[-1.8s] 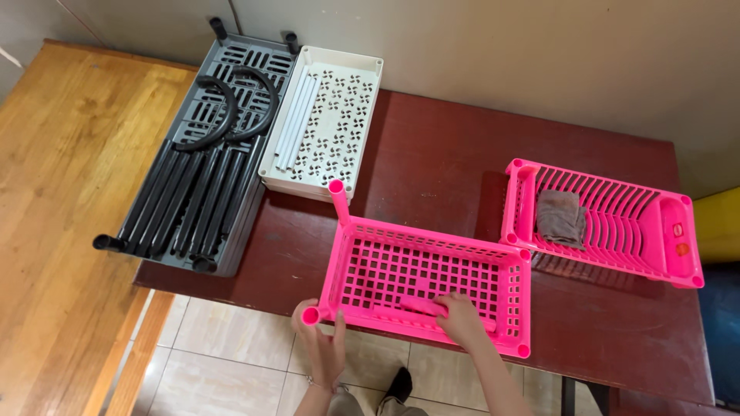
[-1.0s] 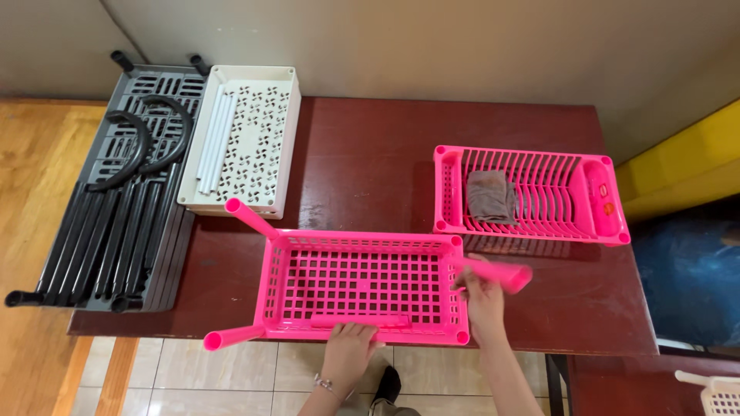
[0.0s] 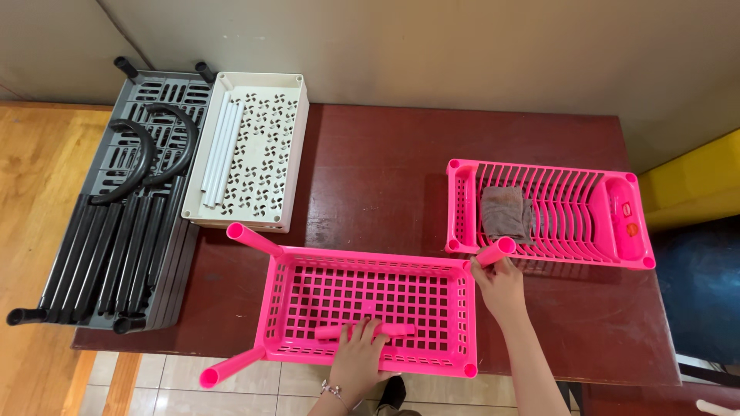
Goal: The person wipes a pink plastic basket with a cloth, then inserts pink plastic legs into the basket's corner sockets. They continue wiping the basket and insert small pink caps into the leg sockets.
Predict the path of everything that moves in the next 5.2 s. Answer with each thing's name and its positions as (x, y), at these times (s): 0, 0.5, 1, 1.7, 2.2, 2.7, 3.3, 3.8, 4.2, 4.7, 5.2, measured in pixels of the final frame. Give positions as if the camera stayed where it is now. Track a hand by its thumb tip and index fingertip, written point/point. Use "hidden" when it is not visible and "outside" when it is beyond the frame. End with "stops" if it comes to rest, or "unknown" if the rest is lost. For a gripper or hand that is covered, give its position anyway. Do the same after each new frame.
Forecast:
pink lattice basket: (370, 310) (370, 308) (373, 309) (370, 308) (371, 308) (366, 306) (358, 306) (360, 310) (364, 312) (365, 312) (318, 305)
pink plastic leg: (491, 254) (492, 259) (495, 257) (493, 256) (487, 256) (402, 229) stops
pink plastic leg: (365, 332) (367, 332) (368, 332) (366, 331) (366, 329) (372, 331) (399, 318) (501, 373) (496, 393) (488, 379) (424, 364)
left hand: (394, 373)/(384, 336) (397, 374)/(384, 336) (400, 371)/(385, 337) (396, 375)/(385, 337) (398, 373)/(387, 329) (388, 377)/(376, 326) (369, 375)/(366, 325) (383, 376)/(386, 336) (412, 372)/(393, 354) (414, 369)/(397, 348) (363, 361)/(348, 347)
right hand: (473, 261)/(481, 261) (469, 267)/(476, 261) (487, 255)/(495, 247) (488, 244)/(497, 251) (492, 225)/(496, 240) (396, 341)/(387, 321) (408, 334)/(423, 314) (467, 364)/(473, 353) (466, 380)/(466, 367) (460, 367)/(468, 357) (404, 356)/(407, 341)

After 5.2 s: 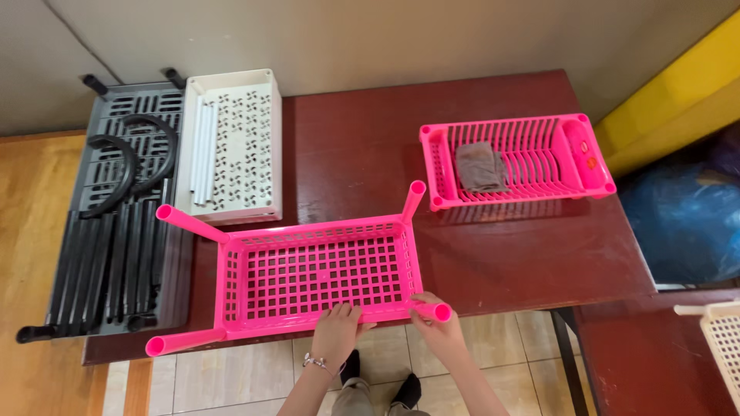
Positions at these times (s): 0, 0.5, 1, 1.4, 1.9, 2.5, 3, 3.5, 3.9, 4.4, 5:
pink lattice basket: (321, 276) (292, 266) (296, 260) (309, 252) stops
pink plastic leg: (429, 310) (398, 299) (392, 295) (402, 291) stops
pink slatted dish rack: (516, 162) (516, 162) (516, 162) (531, 157) (529, 169) (534, 208) (538, 209) (533, 210) stops
grey cloth: (481, 168) (481, 168) (481, 168) (481, 168) (481, 168) (488, 223) (481, 221) (468, 230) (465, 227) (467, 240) (474, 225)
left hand: (372, 325)/(356, 315) (345, 316)/(330, 304) (397, 309)/(379, 309) (399, 294)/(384, 302) (449, 293)/(449, 288) (442, 237)/(424, 220) (442, 244)/(431, 210) (437, 243)/(429, 212) stops
right hand: (409, 313)/(410, 299) (380, 303)/(380, 297) (425, 291)/(432, 245) (520, 229)/(525, 199) (530, 222)/(518, 210) (504, 255)/(495, 229) (486, 233)/(476, 212) (476, 247)/(455, 230) (461, 238)/(452, 220) (465, 252)/(453, 236) (489, 241)/(478, 224)

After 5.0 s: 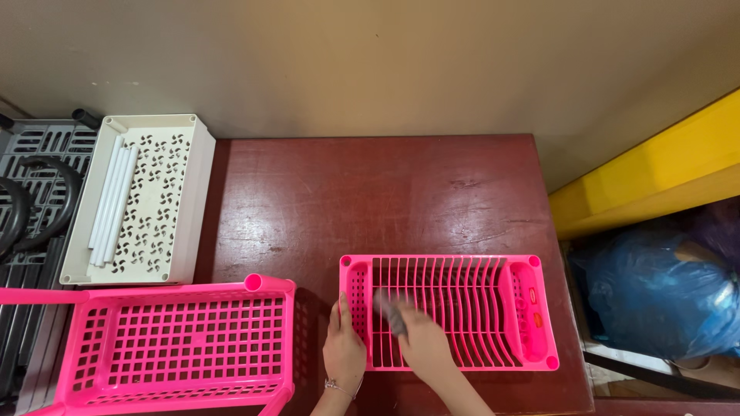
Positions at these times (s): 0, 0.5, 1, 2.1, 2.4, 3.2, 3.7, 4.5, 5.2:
grey cloth: (392, 310) (404, 317) (401, 337) (426, 301) (424, 332) (450, 296) (449, 316) (476, 271) (471, 285)
left hand: (354, 329)/(340, 294) (352, 333)/(342, 292) (352, 330)/(341, 294) (409, 371)/(382, 327) (409, 370)/(382, 328) (428, 377)/(419, 331) (428, 375)/(417, 329) (433, 371)/(418, 328) (428, 367)/(416, 333)
right hand: (403, 333)/(397, 308) (402, 335)/(390, 310) (411, 354)/(395, 334) (423, 324)/(411, 296) (432, 341)/(425, 326) (438, 315)/(429, 285) (439, 341)/(429, 307) (473, 295)/(468, 266) (464, 303)/(460, 275)

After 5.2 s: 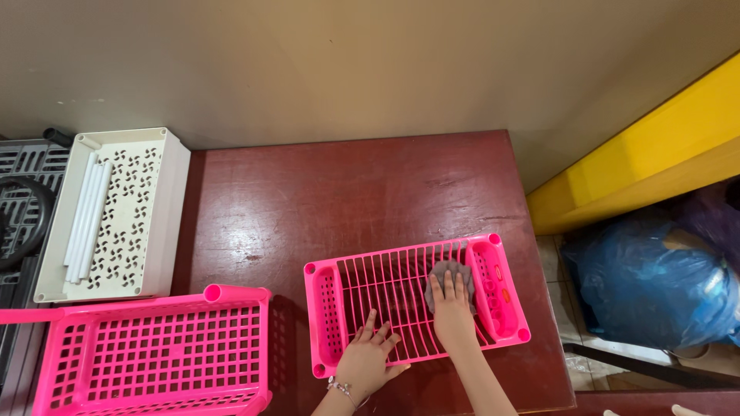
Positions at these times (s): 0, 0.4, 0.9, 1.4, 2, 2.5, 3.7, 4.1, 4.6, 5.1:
grey cloth: (449, 285) (446, 310) stops
right hand: (443, 303)/(438, 275) (429, 334)/(427, 303) (450, 317)/(478, 290) (456, 305)/(478, 300) (457, 303)/(478, 293) (461, 296)/(480, 286) (468, 315)/(485, 315) (469, 317)/(484, 314) (469, 312)/(484, 307) (466, 313)/(485, 317)

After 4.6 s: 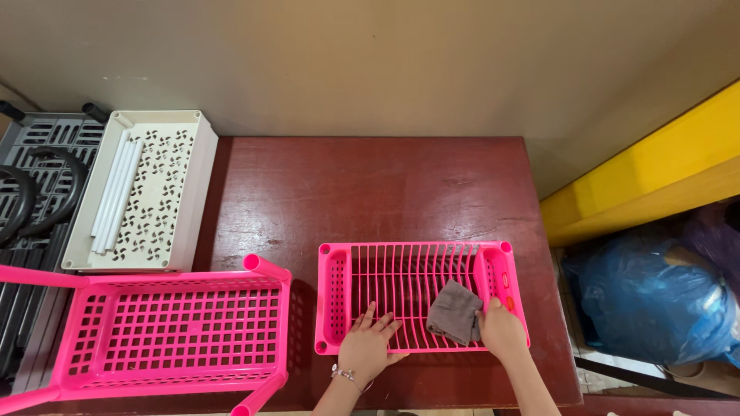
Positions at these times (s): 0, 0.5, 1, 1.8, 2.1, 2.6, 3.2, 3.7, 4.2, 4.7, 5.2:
small pink caps: hidden hidden hidden hidden hidden (429, 319) (355, 350) (322, 337) (270, 336) (262, 319) (257, 325)
left hand: (405, 357)/(396, 320) (404, 359)/(396, 321) (404, 358)/(397, 321) (405, 355)/(397, 319) (405, 356)/(397, 319) (376, 306)/(398, 296) (325, 333)/(337, 314) (290, 335)/(306, 316) (277, 343)/(286, 320) (264, 333)/(251, 328) (364, 329)/(350, 291)
right hand: (478, 312)/(493, 309) (475, 313)/(494, 318) (476, 319)/(493, 317) (478, 310)/(494, 315) (482, 307)/(495, 317) (434, 300)/(430, 296) (331, 299)/(327, 307) (274, 307)/(281, 309) (248, 317)/(253, 315) (265, 317)/(258, 307) (367, 319)/(362, 286)

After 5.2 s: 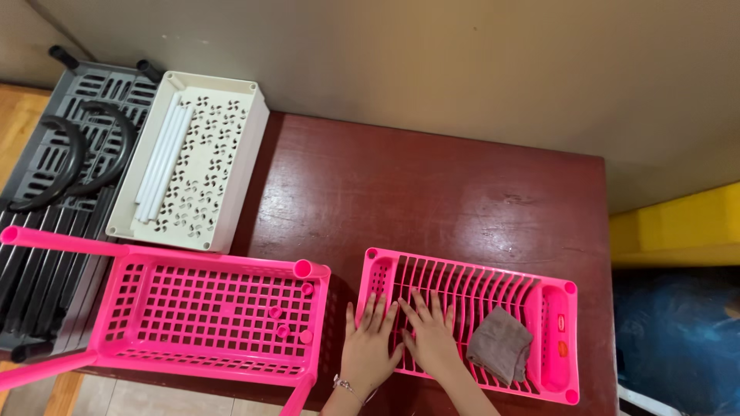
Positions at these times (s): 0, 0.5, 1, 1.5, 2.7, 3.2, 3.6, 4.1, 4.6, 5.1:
grey cloth: (499, 346) (499, 346) (499, 346) (503, 339) (387, 274) (389, 288) (386, 307) (377, 320) (402, 266) (399, 276)
left hand: (403, 343)/(393, 301) (401, 342)/(394, 304) (399, 339)/(396, 306) (361, 312)/(355, 292) (359, 313)/(360, 294) (361, 318)/(359, 296) (366, 314)/(361, 295) (360, 314)/(361, 322) (361, 314)/(367, 313) (362, 321)/(366, 321)
right hand: (404, 331)/(404, 296) (407, 328)/(408, 290) (442, 341)/(448, 298) (475, 348)/(483, 326) (380, 297)/(382, 283) (372, 311)/(379, 308) (379, 338)/(379, 336) (371, 344)/(375, 349) (399, 289)/(400, 275) (381, 307)/(383, 293)

